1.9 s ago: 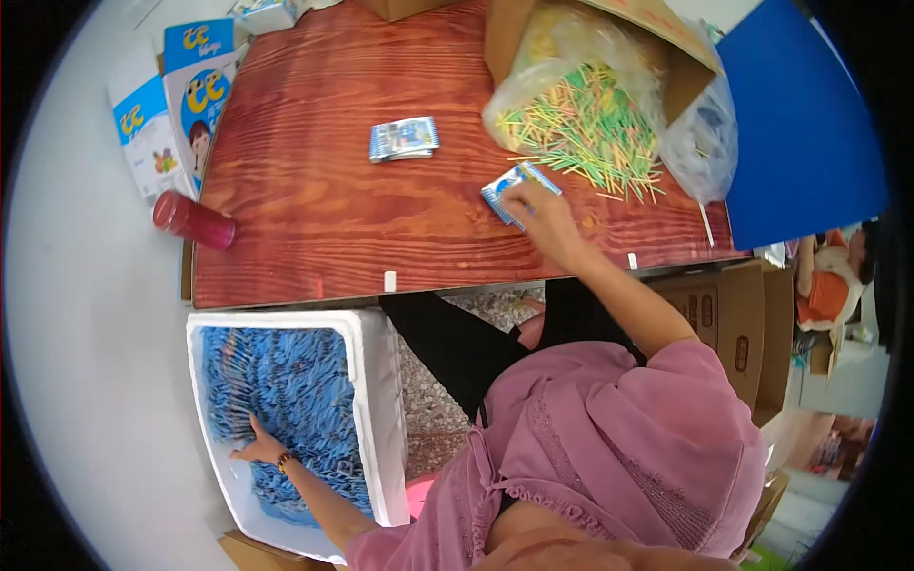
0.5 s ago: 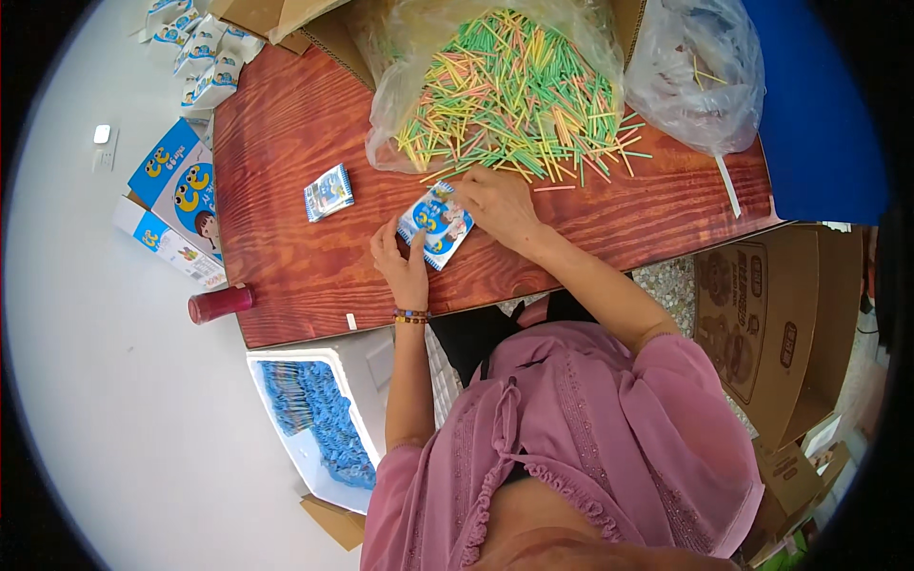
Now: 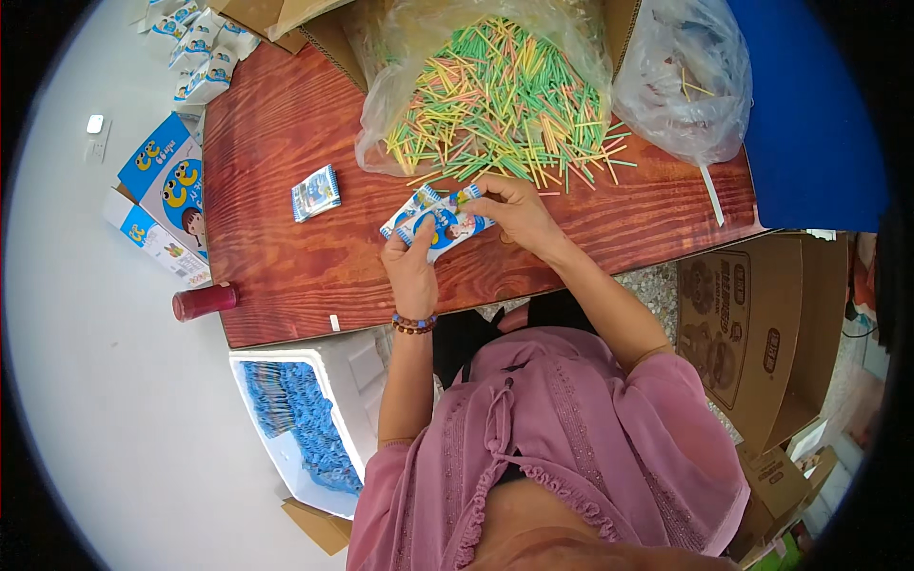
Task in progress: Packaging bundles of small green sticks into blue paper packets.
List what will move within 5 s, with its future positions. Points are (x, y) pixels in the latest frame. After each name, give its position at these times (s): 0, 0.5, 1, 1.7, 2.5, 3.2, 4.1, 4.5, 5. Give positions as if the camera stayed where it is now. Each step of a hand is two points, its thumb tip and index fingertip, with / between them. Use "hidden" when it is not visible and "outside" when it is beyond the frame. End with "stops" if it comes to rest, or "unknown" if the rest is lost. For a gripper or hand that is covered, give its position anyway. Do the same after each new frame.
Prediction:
blue and white printed packet: (443, 226) (453, 220) (460, 217) (432, 236) (421, 250) (428, 251) (428, 247) (455, 130) (457, 115)
bundle of green and yellow sticks: hidden hidden hidden hidden hidden hidden (505, 110) (474, 176) (485, 160)
left hand: (422, 221)/(425, 210) (417, 216)/(423, 206) (431, 210)/(439, 201) (409, 238)/(425, 227) (393, 252)/(408, 238) (397, 251)/(413, 237) (401, 244)/(416, 230) (416, 123)/(439, 122) (444, 113)/(459, 122)
right hand: (466, 207)/(463, 206) (483, 202)/(484, 203) (478, 235)/(462, 220) (530, 88)/(529, 89) (532, 158)/(531, 141) (537, 146)/(534, 136) (505, 104)/(505, 101) (474, 175)/(452, 175) (472, 149)/(465, 159)

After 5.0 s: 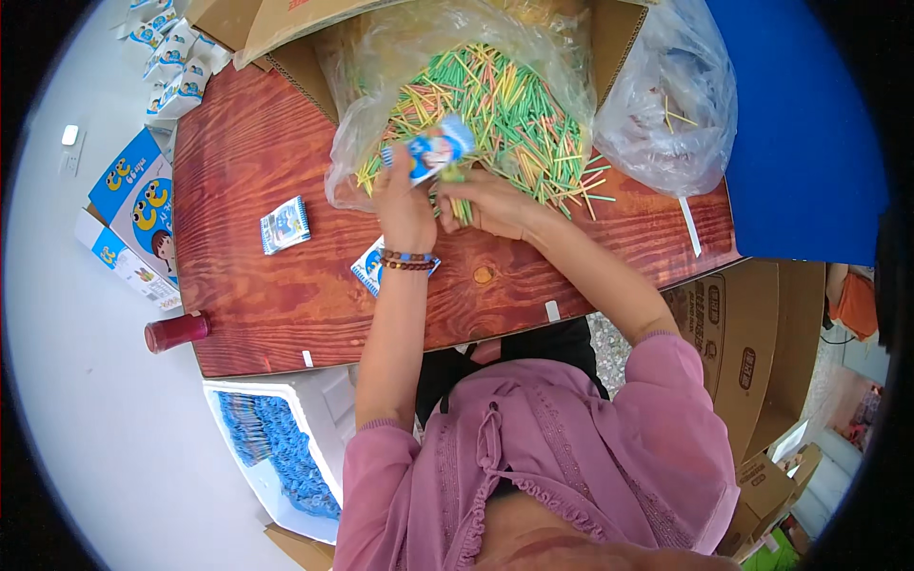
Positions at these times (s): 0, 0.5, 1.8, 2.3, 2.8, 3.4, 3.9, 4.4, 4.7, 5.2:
blue and white printed packet: (430, 151) (395, 163) (410, 191) (357, 228) (297, 243) (323, 232) stops
blue and white printed packet: hidden hidden hidden hidden (409, 271) (409, 271) (404, 271) (393, 258) (385, 262) (399, 262)
left hand: (416, 148)/(431, 158) (373, 182)/(393, 162) (382, 205)/(399, 178) (361, 230)/(359, 219) (265, 239)/(259, 235) (299, 229)/(294, 222) (398, 273)/(374, 266) (376, 267)/(370, 268) (369, 268)/(370, 263) (378, 265)/(381, 256)
right hand: (444, 185)/(437, 195) (436, 199)/(427, 202) (438, 187)/(433, 151) (361, 215)/(362, 212) (294, 232)/(304, 225) (320, 213)/(326, 202) (421, 245)/(423, 214) (406, 226)/(403, 204) (397, 244)/(396, 241) (422, 248)/(415, 246)

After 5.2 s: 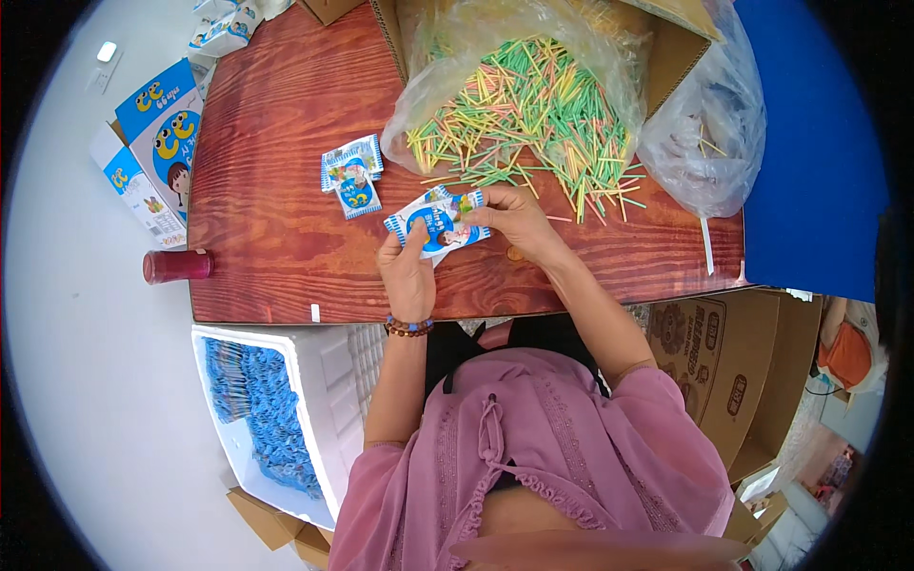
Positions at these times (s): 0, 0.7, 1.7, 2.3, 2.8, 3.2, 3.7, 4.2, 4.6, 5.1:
blue and white printed packet: (440, 223) (439, 227) (416, 246) (415, 237) (449, 186) (448, 190) (450, 192) (452, 194) (451, 190) (456, 180)
bundle of green and yellow sticks: hidden hidden hidden (508, 121) (522, 128) (530, 133) (521, 142) (515, 136) (506, 132) (511, 146)
left hand: (417, 222)/(422, 214) (409, 218)/(426, 210) (384, 245)/(401, 234) (389, 236)/(405, 227) (419, 191)/(437, 182) (418, 194)/(437, 185) (417, 194)/(440, 184) (412, 198)/(440, 182) (411, 199)/(436, 184) (420, 188)/(440, 171)
right hand: (465, 213)/(458, 211) (456, 244)/(446, 228) (429, 139)/(421, 134) (499, 111)/(486, 108) (531, 114)/(515, 112) (532, 122)/(523, 116) (515, 132)/(507, 126) (507, 134)/(497, 123) (487, 137)/(473, 128) (487, 148)/(465, 136)

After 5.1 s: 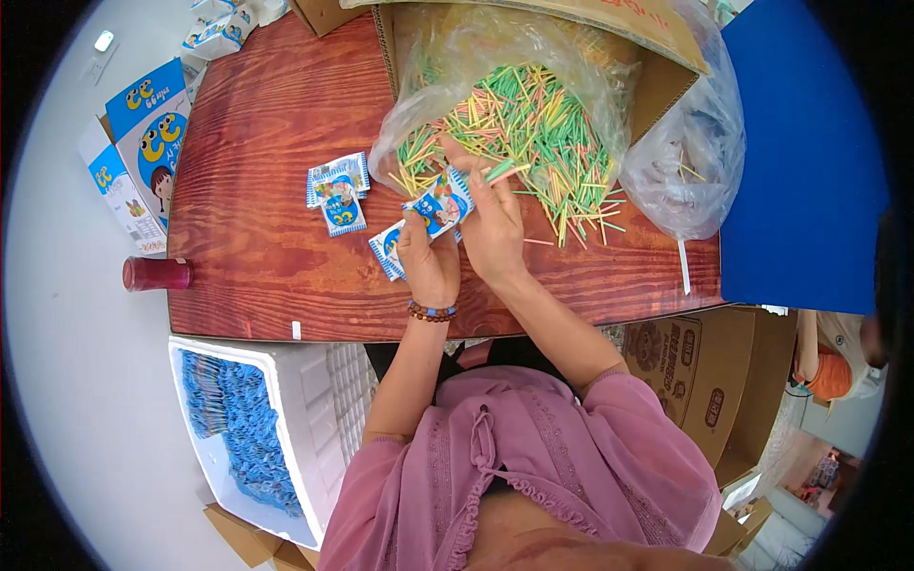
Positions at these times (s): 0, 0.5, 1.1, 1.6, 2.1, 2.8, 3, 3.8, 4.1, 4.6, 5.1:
blue and white printed packet: (441, 204) (460, 186) (457, 185) (451, 183) (435, 183) (439, 170) (451, 176) (460, 192) (456, 187) (484, 236) (385, 219)
bundle of green and yellow sticks: (498, 173) (521, 134) (516, 150) (499, 158) hidden hidden hidden hidden hidden hidden hidden
left hand: (406, 211)/(426, 194) (428, 186)/(442, 166) (426, 190)/(441, 165) (420, 187)/(432, 164) (408, 188)/(420, 161) (413, 173)/(422, 151) (432, 179)/(440, 161) (448, 190)/(456, 170) (434, 188)/(447, 167) (410, 229)/(398, 201) (394, 230)/(393, 223)
right hand: (476, 174)/(455, 161) (519, 128)/(482, 123) (510, 150)/(476, 141) (471, 155)/(446, 133) (460, 158)/(431, 137) (469, 151)/(465, 119) (469, 187)/(471, 158) (494, 158)/(485, 126) (489, 165)/(489, 126) (512, 233)/(503, 223) (408, 213)/(412, 216)

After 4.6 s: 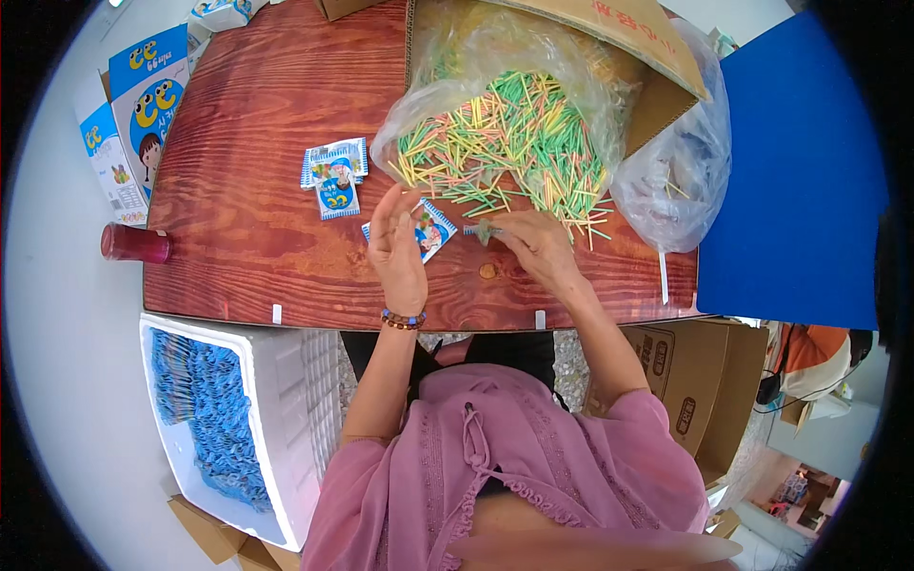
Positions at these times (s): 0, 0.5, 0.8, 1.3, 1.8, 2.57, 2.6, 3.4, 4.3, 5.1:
blue and white printed packet: (481, 231) (387, 205) (333, 199) stops
blue and white printed packet: hidden (418, 245) (418, 245) (418, 245) (402, 231) (412, 237) (414, 237) (419, 239) (380, 255) (388, 253)
left hand: (408, 218)/(397, 190) (389, 219)/(388, 212) (324, 209)/(315, 200) (376, 241)/(357, 231) (390, 244)/(381, 242) (390, 230)/(396, 227) (391, 230)/(397, 228) (389, 230)/(404, 228) (352, 248)/(370, 245) (355, 251)/(375, 247)
right hand: (506, 232)/(498, 221) (407, 202)/(410, 206) (336, 188)/(349, 196) (423, 211)/(432, 194) (431, 201)/(434, 183) (438, 227)/(434, 229) (439, 228)/(436, 231) (441, 269)/(426, 250) (427, 147)/(419, 135) (422, 146)/(427, 136)

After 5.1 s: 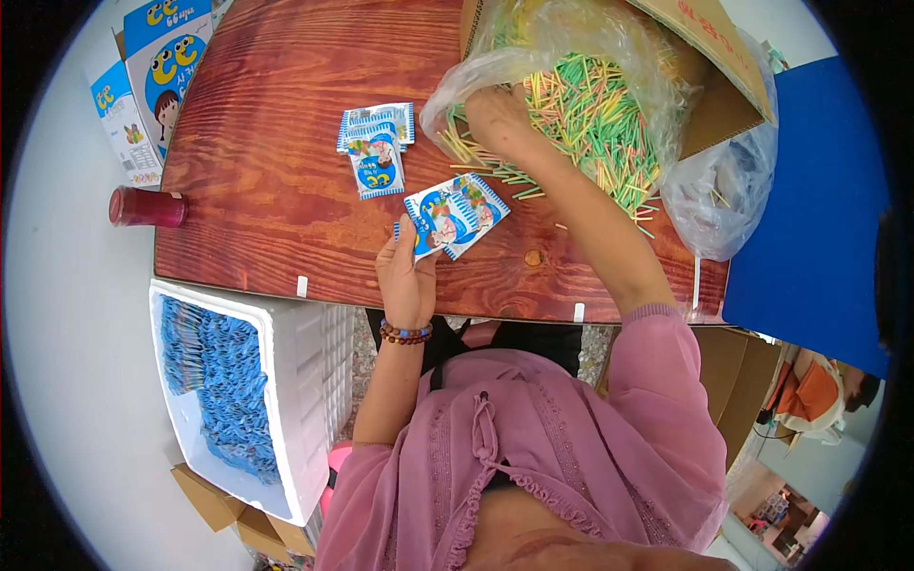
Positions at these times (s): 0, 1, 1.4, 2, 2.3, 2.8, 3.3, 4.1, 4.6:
blue and white printed packet: (436, 228) (497, 182) (504, 184) (502, 185) (489, 185) (457, 171) (409, 180) (383, 210) (374, 173)
bundle of pink, green and yellow sticks: hidden (604, 148) (590, 164) (553, 169) hidden hidden hidden hidden hidden
left hand: (400, 222)/(422, 220) (454, 176)/(481, 175) (464, 176)/(492, 175) (463, 179)/(489, 170) (453, 180)/(479, 161) (421, 183)/(446, 159) (375, 196)/(395, 163) (387, 212)/(386, 197) (387, 185)/(345, 161)
right hand: (474, 116)/(479, 106) (608, 142)/(599, 132) (585, 162)/(578, 150) (557, 166)/(538, 136) (549, 171)/(512, 138) (501, 147)/(473, 128) (455, 169)/(445, 160) (399, 200)/(403, 202) (400, 157)/(403, 164)

